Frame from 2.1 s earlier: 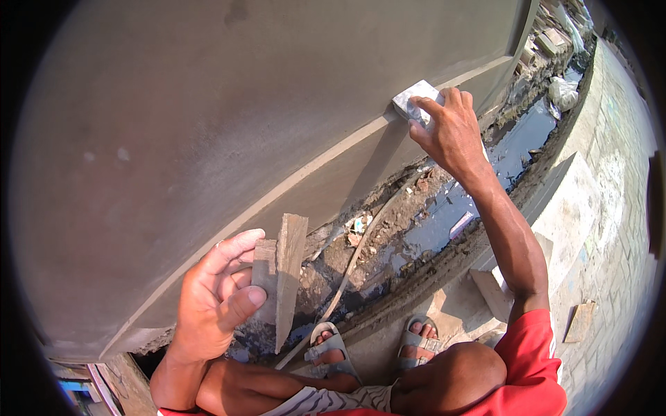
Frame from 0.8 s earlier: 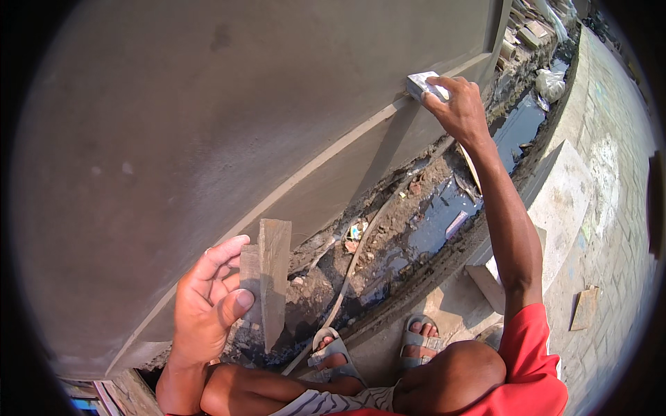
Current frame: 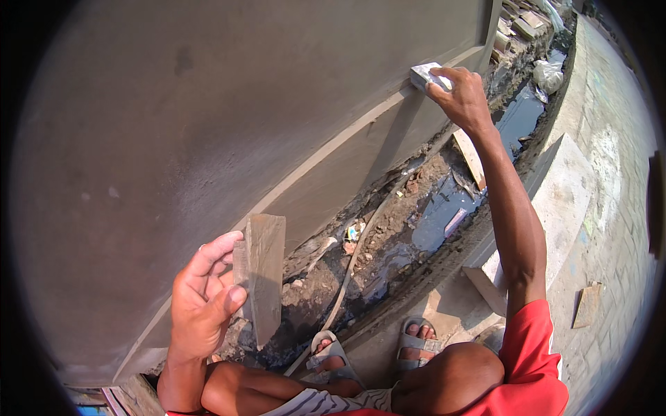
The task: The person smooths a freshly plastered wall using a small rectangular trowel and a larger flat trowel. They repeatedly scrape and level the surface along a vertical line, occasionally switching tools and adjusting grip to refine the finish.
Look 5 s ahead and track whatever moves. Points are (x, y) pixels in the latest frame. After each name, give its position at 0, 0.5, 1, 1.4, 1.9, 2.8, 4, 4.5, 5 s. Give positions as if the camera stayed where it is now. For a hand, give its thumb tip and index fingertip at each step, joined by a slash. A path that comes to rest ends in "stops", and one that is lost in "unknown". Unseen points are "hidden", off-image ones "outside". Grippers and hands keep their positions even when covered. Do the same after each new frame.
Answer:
small white-gray rectangular smoothing block: (430, 79) (319, 167) (450, 71) (366, 124) (435, 75) (460, 67) (473, 59) (417, 87) (480, 52)
flat wooden plastering trowel: (263, 276) (292, 269) (268, 271) (299, 258) (280, 261) (268, 256) (248, 245) (282, 230) (272, 242)
left hand: (245, 290)/(237, 234) (272, 285)/(261, 223) (250, 285)/(241, 232) (282, 271)/(272, 214) (262, 275)/(253, 223) (249, 268)/(243, 218) (233, 251)/(225, 212) (269, 236)/(257, 194) (259, 247)/(249, 203)
right hand: (433, 87)/(438, 72) (331, 189)/(324, 162) (453, 74)/(456, 62) (375, 144)/(372, 121) (440, 87)/(441, 71) (460, 68)/(462, 56) (478, 59)/(476, 51) (425, 104)/(424, 85) (485, 53)/(484, 44)

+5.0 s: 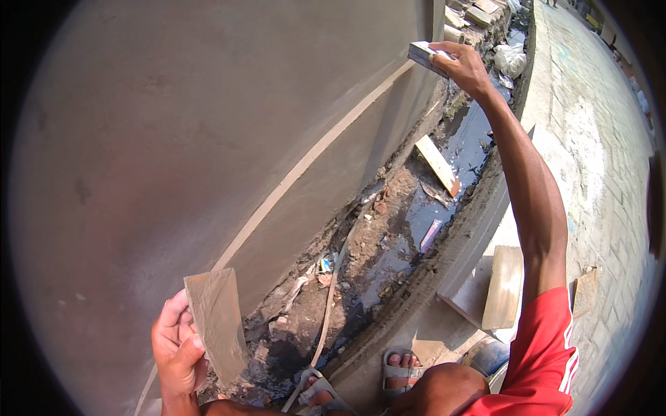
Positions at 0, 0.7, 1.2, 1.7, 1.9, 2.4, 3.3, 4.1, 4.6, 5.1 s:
small white-gray rectangular smoothing block: (429, 57) (356, 111) (397, 97) (430, 108) (444, 115) (435, 112) (324, 189) (314, 194) (315, 184) (267, 227)
flat wooden plastering trowel: (218, 324) (231, 309) (209, 318) (204, 341) (200, 345) (199, 341) (193, 360) (190, 368) (188, 370) (190, 373)
left hand: (202, 337)/(194, 286) (218, 327)/(206, 276) (189, 330)/(172, 290) (192, 353)/(180, 307) (188, 355)/(178, 309) (185, 352)/(178, 308) (177, 373)/(167, 328) (174, 382)/(163, 335) (173, 386)/(161, 338) (173, 391)/(159, 336)
right hand: (434, 58)/(432, 46) (364, 133)/(360, 111) (425, 90)/(394, 76) (460, 111)/(433, 99) (467, 122)/(449, 105) (449, 115)/(442, 99) (322, 217)/(338, 177) (312, 219)/(317, 189) (318, 202)/(317, 168) (273, 250)/(267, 216)

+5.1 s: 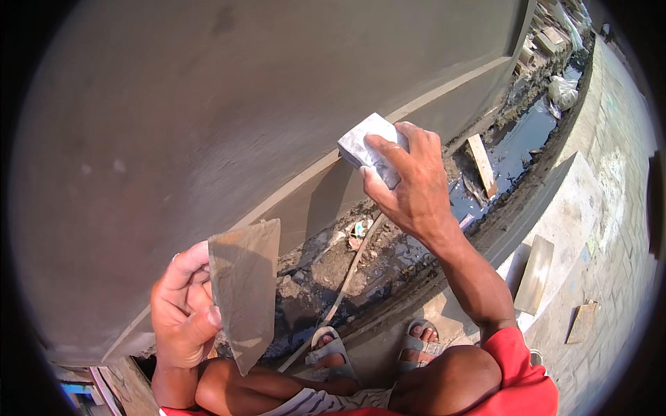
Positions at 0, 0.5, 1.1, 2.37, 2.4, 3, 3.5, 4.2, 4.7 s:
small white-gray rectangular smoothing block: (373, 149) (317, 193) (335, 178) (368, 151) (394, 139) (404, 156) (391, 167) (428, 116) (435, 123)
flat wooden plastering trowel: (245, 290) (252, 282) (254, 275) (234, 281) (232, 282) (222, 282) (223, 282) (215, 275) (215, 272)
left hand: (219, 310)/(209, 240) (227, 301)/(217, 229) (231, 297)/(218, 223) (218, 300)/(201, 234) (216, 302)/(200, 236) (205, 301)/(191, 239) (210, 300)/(193, 240) (204, 286)/(190, 234) (208, 284)/(191, 229)
right hand: (371, 173)/(377, 138) (327, 211)/(324, 178) (342, 203)/(340, 172) (373, 180)/(381, 136) (390, 170)/(405, 124) (395, 174)/(416, 145) (383, 190)/(401, 160) (413, 136)/(440, 111) (425, 135)/(446, 117)

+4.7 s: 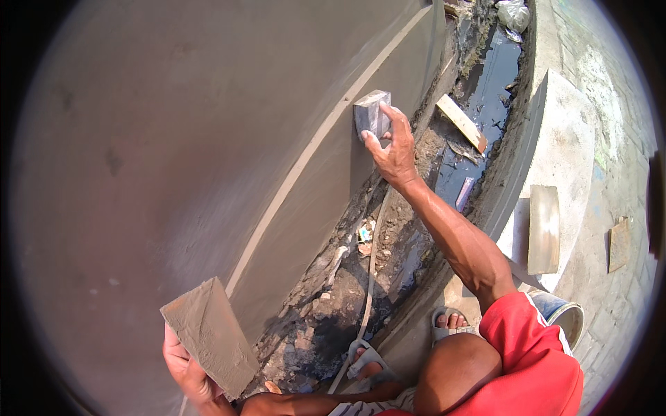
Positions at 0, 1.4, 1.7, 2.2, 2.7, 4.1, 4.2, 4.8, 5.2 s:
small white-gray rectangular smoothing block: (373, 115) (398, 99) (397, 50) (385, 86) (404, 101) (437, 66) (421, 83) (447, 31) (448, 54)
flat wooden plastering trowel: (210, 336) (221, 313) (224, 305) (221, 303) (217, 280) (153, 253) (149, 261) (152, 280) (164, 255)
left hand: (203, 348)/(184, 307) (216, 331)/(189, 283) (220, 322)/(192, 277) (216, 324)/(192, 279) (216, 292)/(176, 240) (143, 228)/(129, 196) (140, 235)/(125, 207) (135, 231)/(118, 229) (150, 243)/(139, 206)
right hand: (367, 133)/(381, 104) (396, 102)/(411, 88) (393, 58)/(414, 45) (373, 96)/(396, 79) (395, 105)/(413, 96) (435, 63)/(443, 68) (420, 78)/(430, 79) (444, 29)/(454, 32) (448, 53)/(455, 53)

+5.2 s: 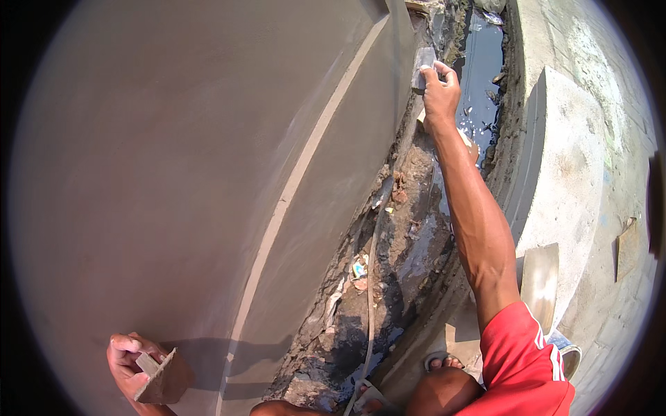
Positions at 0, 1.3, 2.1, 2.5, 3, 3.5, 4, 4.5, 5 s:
small white-gray rectangular smoothing block: (424, 68) (363, 74) (403, 48) (427, 20) (398, 16) outside (399, 17) (414, 11) (402, 16)
flat wooden plastering trowel: (163, 378) (175, 373) (185, 383) (189, 383) (194, 386) (189, 384) (190, 386) (182, 384) (182, 379)
left hand: (150, 374)/(130, 339) (162, 378)/(143, 342) (165, 384)/(143, 353) (171, 384)/(147, 353) (173, 391)/(149, 361) (170, 384)/(145, 352) (169, 386)/(145, 357) (167, 386)/(143, 355) (165, 381)/(155, 360)
right hand: (423, 69)/(432, 65) (379, 92)/(364, 59) (403, 51)/(413, 35) (436, 28)/(423, 3) (403, 21)/(393, 2) outside (403, 21)/(392, 5) (418, 14)/outside (399, 25)/(392, 3)

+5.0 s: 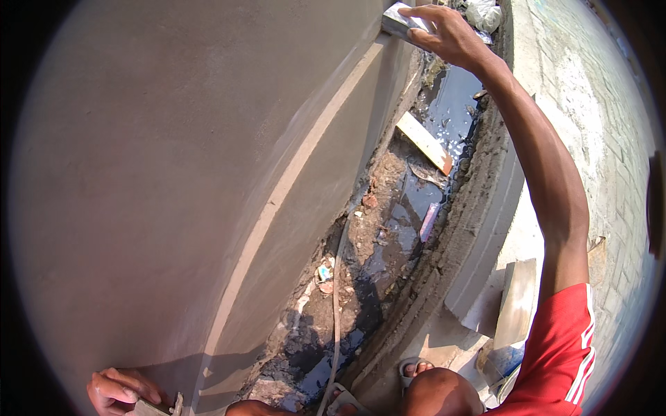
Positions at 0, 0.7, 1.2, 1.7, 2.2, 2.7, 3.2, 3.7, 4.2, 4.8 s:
small white-gray rectangular smoothing block: (407, 25) (414, 25) (401, 33) (419, 19) (413, 28) (382, 48) (338, 124) (352, 152) (381, 47) (259, 228)
flat wooden plastering trowel: (163, 409) (166, 412) (177, 405) (175, 402) (172, 404) (162, 411) (131, 385) (133, 385) (155, 394) (162, 384)
left hand: (144, 410)/(131, 392) (144, 414)/(130, 391) (146, 414)/(129, 395) outside/(129, 393) outside/(122, 386) (144, 413)/(112, 379) (126, 386)/(97, 351) (131, 389)/(94, 349) (146, 405)/(117, 361) (152, 404)/(122, 342)
right hand: (403, 33)/(399, 10) (419, 29)/(412, 11) (398, 45)/(390, 27) (420, 19)/(435, 9) (416, 24)/(425, 19) (382, 60)/(405, 43) (319, 138)/(351, 108) (342, 161)/(364, 140) (386, 53)/(379, 35) (271, 262)/(256, 226)

